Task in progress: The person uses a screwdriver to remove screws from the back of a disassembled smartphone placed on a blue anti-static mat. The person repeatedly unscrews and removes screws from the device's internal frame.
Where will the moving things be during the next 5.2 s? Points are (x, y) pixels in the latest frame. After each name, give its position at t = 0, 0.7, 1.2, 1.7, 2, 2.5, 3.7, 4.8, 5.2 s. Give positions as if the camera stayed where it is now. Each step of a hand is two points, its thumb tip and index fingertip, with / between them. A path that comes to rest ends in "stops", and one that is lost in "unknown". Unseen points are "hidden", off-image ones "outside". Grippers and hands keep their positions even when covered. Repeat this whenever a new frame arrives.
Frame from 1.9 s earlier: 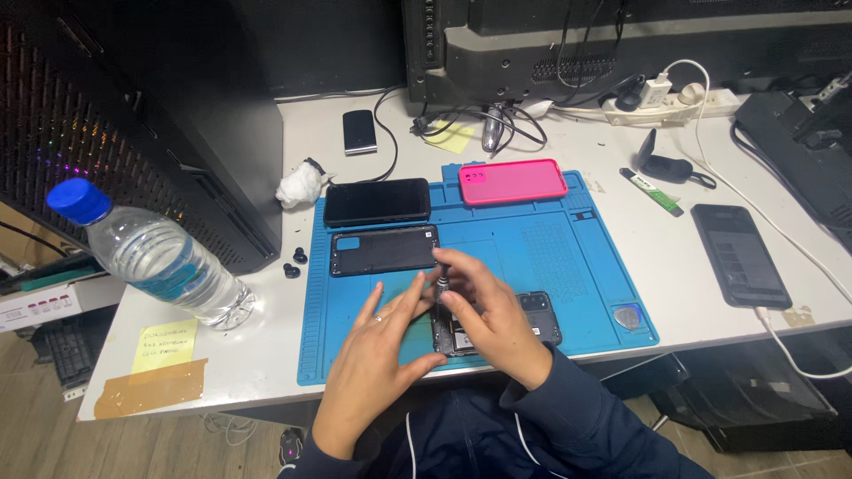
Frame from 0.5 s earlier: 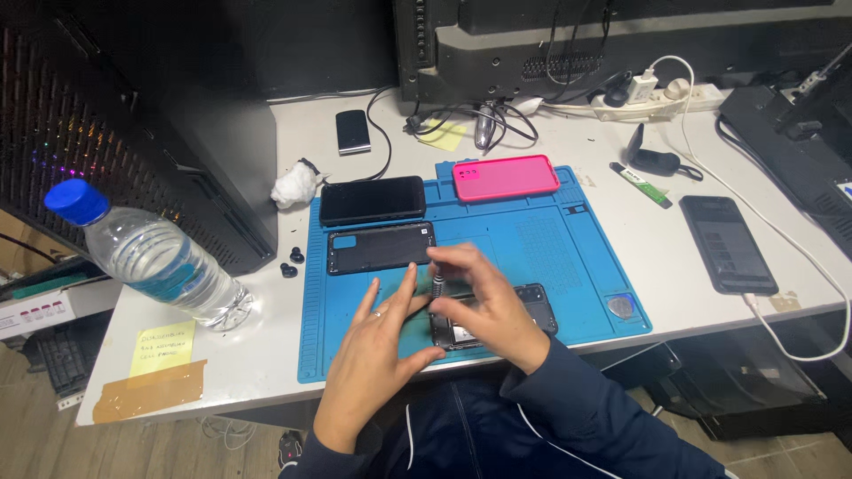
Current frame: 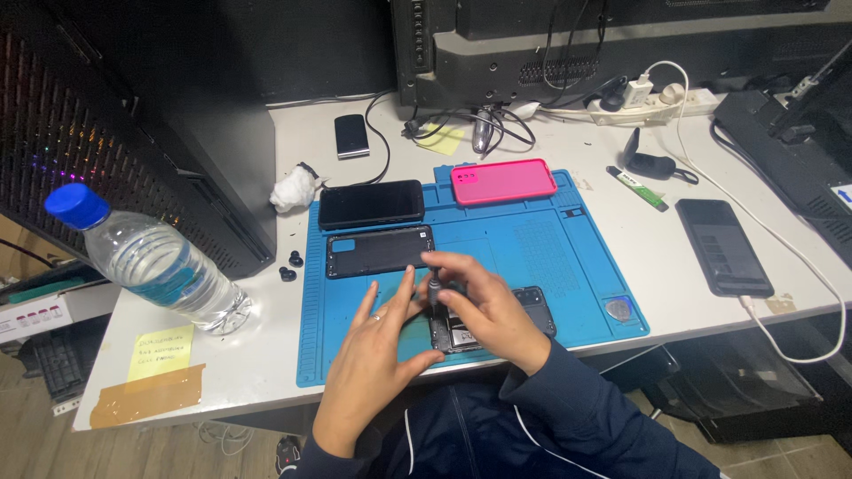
right hand: (443, 294)/(425, 260) (425, 316)/(421, 263) (437, 301)/(419, 265) (433, 297)/(431, 248) (429, 302)/(427, 254) (444, 296)/(442, 252) (445, 302)/(441, 262) (437, 313)/(437, 266) (438, 308)/(437, 264)

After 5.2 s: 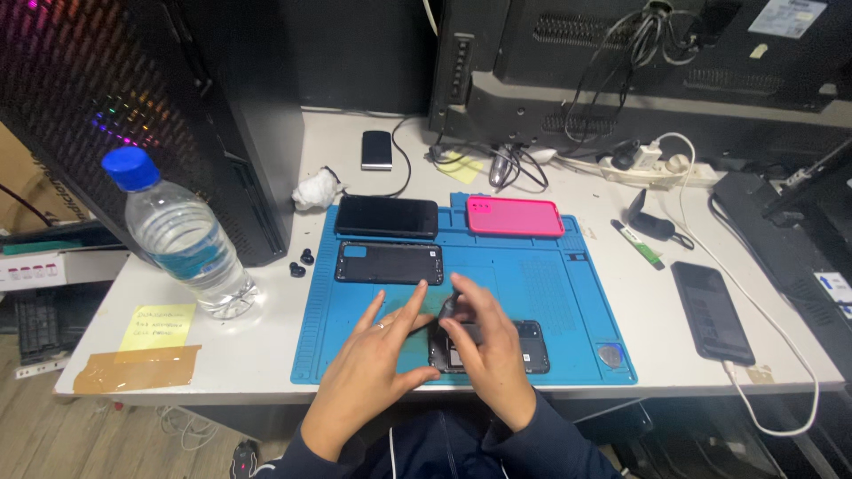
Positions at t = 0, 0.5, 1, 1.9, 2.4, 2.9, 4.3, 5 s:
right hand: (446, 322)/(452, 279) (441, 324)/(448, 276) (450, 314)/(463, 270) (431, 320)/(435, 278) (457, 307)/(447, 270) (448, 307)/(447, 265) (455, 308)/(461, 269) (454, 311)/(457, 272)

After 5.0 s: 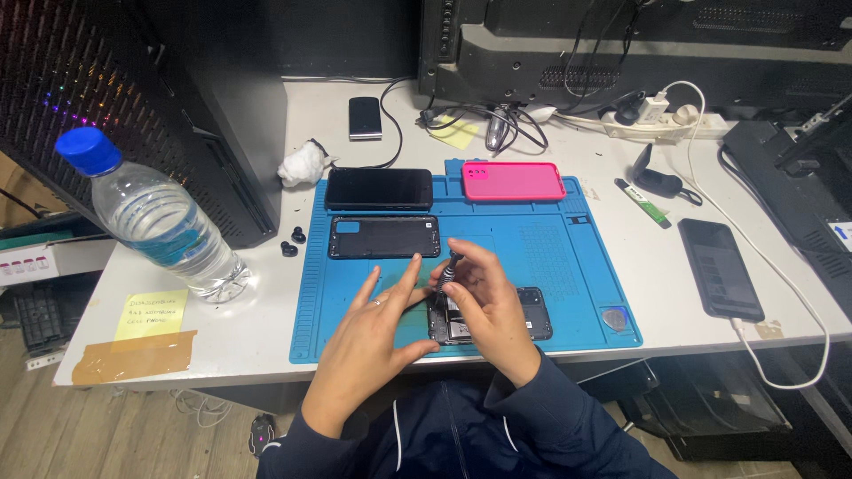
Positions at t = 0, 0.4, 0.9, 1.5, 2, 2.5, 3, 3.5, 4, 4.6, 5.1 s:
precision screwdriver: (447, 273) (447, 266) (451, 269) (445, 278) (433, 280) (434, 275) (440, 272) (451, 269) (403, 327) (409, 322) (453, 258)
left hand: (440, 351)/(419, 257) (438, 351)/(420, 256) (439, 354)/(418, 257) (436, 354)/(417, 258) (433, 351)/(415, 256) (432, 349)/(411, 256) (435, 352)/(415, 256) (436, 350)/(418, 255) (420, 345)/(418, 257) (413, 346)/(415, 259) (436, 348)/(419, 256)
right hand: (447, 284)/(448, 245) (445, 276)/(450, 233) (447, 278)/(454, 237) (444, 290)/(444, 253) (438, 289)/(428, 246) (430, 285)/(430, 243) (430, 288)/(439, 238) (446, 282)/(459, 235) (388, 345)/(392, 332) (397, 327)/(388, 308) (446, 269)/(462, 222)

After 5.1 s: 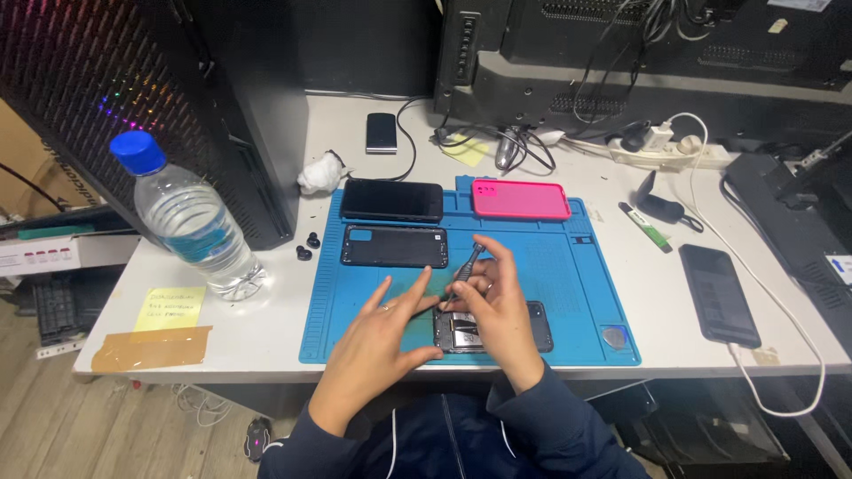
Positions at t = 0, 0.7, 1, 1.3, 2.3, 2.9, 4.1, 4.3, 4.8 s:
precision screwdriver: (463, 271) (457, 279) (433, 301) (455, 286) (456, 281) (456, 281) (460, 282) (464, 279) (472, 278)
right hand: (457, 282)/(474, 238) (455, 292)/(461, 248) (446, 307)/(432, 274) (442, 297)/(452, 263) (452, 292)/(457, 256) (450, 292)/(459, 253) (458, 294)/(465, 254) (464, 291)/(472, 251) (470, 287)/(480, 249)

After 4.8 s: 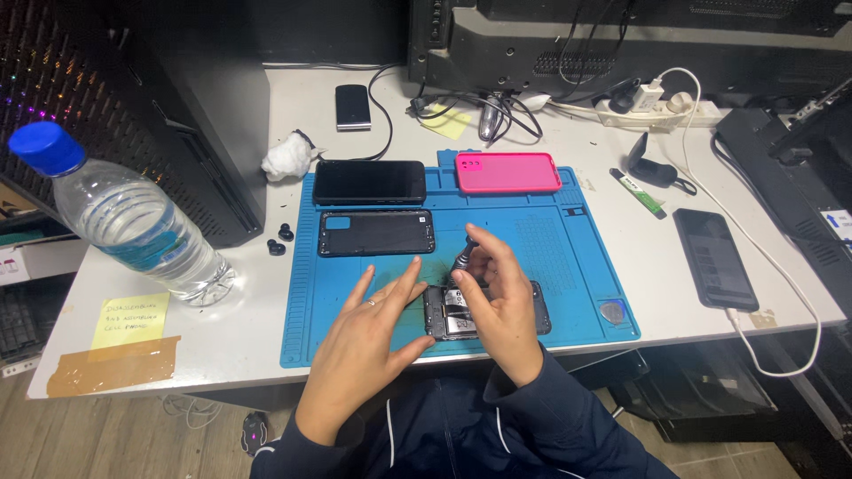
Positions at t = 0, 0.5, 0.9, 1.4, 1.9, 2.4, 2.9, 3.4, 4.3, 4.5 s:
precision screwdriver: (461, 262) (460, 263) (454, 265) (452, 264) (455, 261) (453, 263) (453, 268) (455, 263) (446, 271) (452, 263)
right hand: (459, 272)/(468, 230) (458, 274)/(465, 232) (448, 278)/(454, 237) (448, 278)/(448, 236) (459, 271)/(457, 233) (444, 276)/(453, 236) (458, 277)/(451, 242) (458, 274)/(458, 229) (434, 292)/(443, 244) (459, 275)/(453, 231)

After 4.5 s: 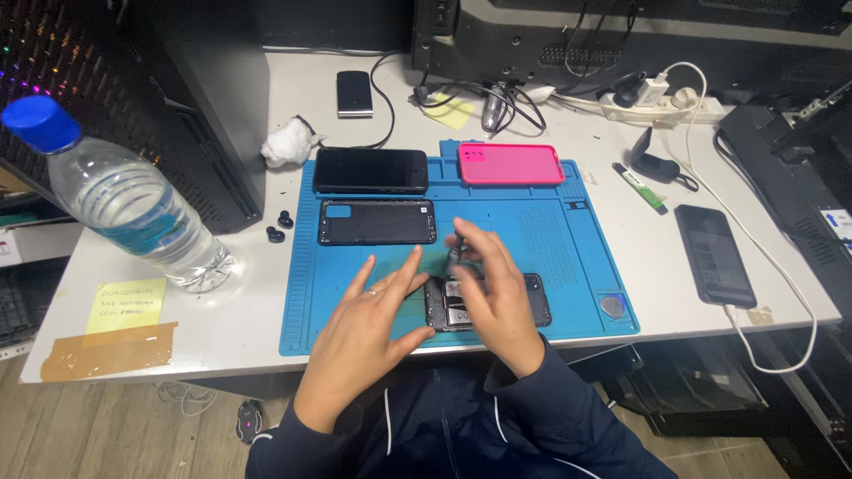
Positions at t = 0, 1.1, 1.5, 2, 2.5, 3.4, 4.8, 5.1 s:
precision screwdriver: (454, 255) (472, 253) (474, 252) (487, 256) (490, 255) (486, 259) (529, 248) (529, 249)
left hand: (435, 335)/(421, 249) (435, 335)/(420, 248) (436, 335)/(421, 248) (437, 331)/(422, 244) (435, 333)/(424, 251) (434, 322)/(424, 268) (361, 268)/(370, 259) (346, 264)/(355, 246)
right hand: (460, 267)/(455, 222) (468, 264)/(487, 220) (470, 262)/(489, 219) (480, 260)/(507, 229) (480, 261)/(509, 229) (478, 273)/(509, 233) (520, 260)/(563, 229) (520, 260)/(563, 229)

